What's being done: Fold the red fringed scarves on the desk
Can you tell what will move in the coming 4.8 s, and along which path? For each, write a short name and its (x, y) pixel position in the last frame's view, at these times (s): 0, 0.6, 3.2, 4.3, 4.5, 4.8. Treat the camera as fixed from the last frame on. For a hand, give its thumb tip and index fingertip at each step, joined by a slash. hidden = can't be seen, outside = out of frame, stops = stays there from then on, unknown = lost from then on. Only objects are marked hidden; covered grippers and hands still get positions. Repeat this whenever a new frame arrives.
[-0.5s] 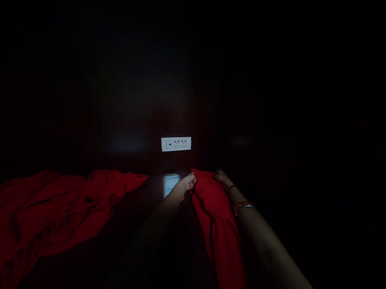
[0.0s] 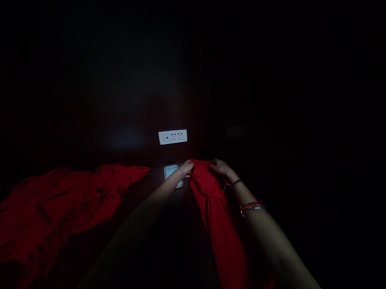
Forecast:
red fringed scarf: (220, 213) (233, 255) (240, 257) (253, 278) (260, 288) outside
left hand: (195, 165)/(194, 162) (197, 173)/(197, 172) (220, 202)/(215, 201) (218, 221)/(210, 211) (224, 231)/(219, 231) (225, 246)/(223, 242)
right hand: (210, 167)/(211, 164) (246, 222)/(245, 221) (245, 195)/(239, 191) (267, 244)/(259, 226) (272, 246)/(262, 229) (265, 232)/(255, 225)

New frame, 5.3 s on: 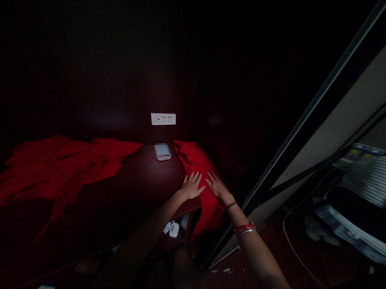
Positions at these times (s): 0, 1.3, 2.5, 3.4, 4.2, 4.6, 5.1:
red fringed scarf: (69, 177) (69, 177) (79, 172) (89, 168) (129, 172) (136, 174) (139, 165)
red fringed scarf: (66, 150) (66, 150) (50, 153) (37, 154) (41, 170) (45, 169) (49, 169)
left hand: (205, 186)/(202, 175) (104, 176)/(97, 169) (55, 171)/(29, 167) (46, 173)/(13, 172) (78, 166)/(60, 155) (82, 168)/(67, 157) (71, 170)/(53, 158)
right hand: (207, 179)/(208, 171) (132, 173)/(135, 167) (65, 158)/(69, 144) (73, 138)/(76, 142) (120, 158)/(122, 146) (134, 153)/(128, 151) (123, 175)/(123, 174)

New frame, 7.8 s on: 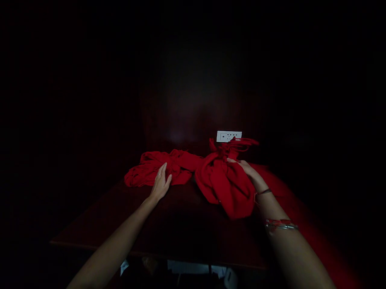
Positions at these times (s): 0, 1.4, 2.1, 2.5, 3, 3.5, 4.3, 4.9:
red fringed scarf: hidden (220, 192) (220, 192) (220, 192) (220, 192) (225, 191) (201, 186) (203, 191)
red fringed scarf: (162, 167) (158, 166) (160, 156) (161, 157) (159, 160) stops
left hand: (170, 175)/(167, 163) (173, 176)/(163, 164) (165, 164)/(155, 154) (165, 163)/(154, 154) unknown

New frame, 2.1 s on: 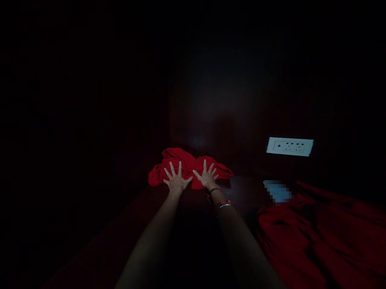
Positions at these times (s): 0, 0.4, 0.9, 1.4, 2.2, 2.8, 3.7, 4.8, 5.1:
red fringed scarf: (283, 237) (283, 237) (283, 237) (293, 239) (246, 220) (246, 225) (246, 230) (251, 235) (253, 233)
red fringed scarf: (188, 168) (190, 168) (190, 176) (199, 182) stops
right hand: (194, 171)/(207, 161) (197, 170)/(210, 160) (220, 180)/(229, 174) (313, 210)/(313, 194) (384, 223)/(377, 213) (295, 230)/(289, 229) (291, 244)/(285, 237) (296, 234)/(285, 222) (303, 228)/(294, 227)

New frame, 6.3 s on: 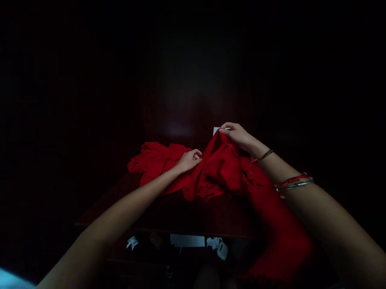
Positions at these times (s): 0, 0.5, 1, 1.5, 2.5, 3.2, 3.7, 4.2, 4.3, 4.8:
red fringed scarf: (214, 167) (207, 168) (185, 154) (177, 166) (183, 151) (195, 162) (190, 179) (199, 172) (200, 170) (196, 161)
left hand: (199, 159)/(200, 156) (199, 152)/(198, 152) (170, 111)/(170, 113) (184, 122)/(181, 126) (149, 123)/(148, 124) (129, 143)/(133, 140) unknown
right hand: (221, 129)/(223, 131) (230, 138)/(232, 138) (217, 162)/(225, 163) (194, 171)/(196, 159) (242, 126)/(242, 125) (275, 129)/(270, 127) (240, 152)/(236, 151) (218, 154)/(218, 155) (222, 159)/(221, 159) (237, 162)/(235, 160)

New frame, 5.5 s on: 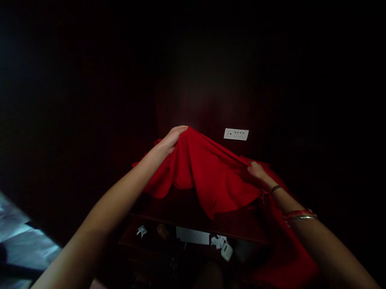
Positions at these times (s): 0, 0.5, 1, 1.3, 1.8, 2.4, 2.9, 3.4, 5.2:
red fringed scarf: (208, 170) (228, 160) (202, 178) (200, 170) (245, 154) (212, 168) (221, 170) (214, 180) (215, 177)
left hand: (190, 129)/(192, 130) (170, 146)/(170, 145) (194, 146)/(191, 151) (202, 147)/(199, 150) (178, 154)/(183, 152) (196, 153)/(200, 150) (168, 140)/(170, 139) (189, 148)/(187, 146) (174, 146)/(178, 143)
right hand: (249, 167)/(242, 166) (330, 112)/(316, 108) (222, 167)/(219, 158) (214, 152)/(208, 151) unknown

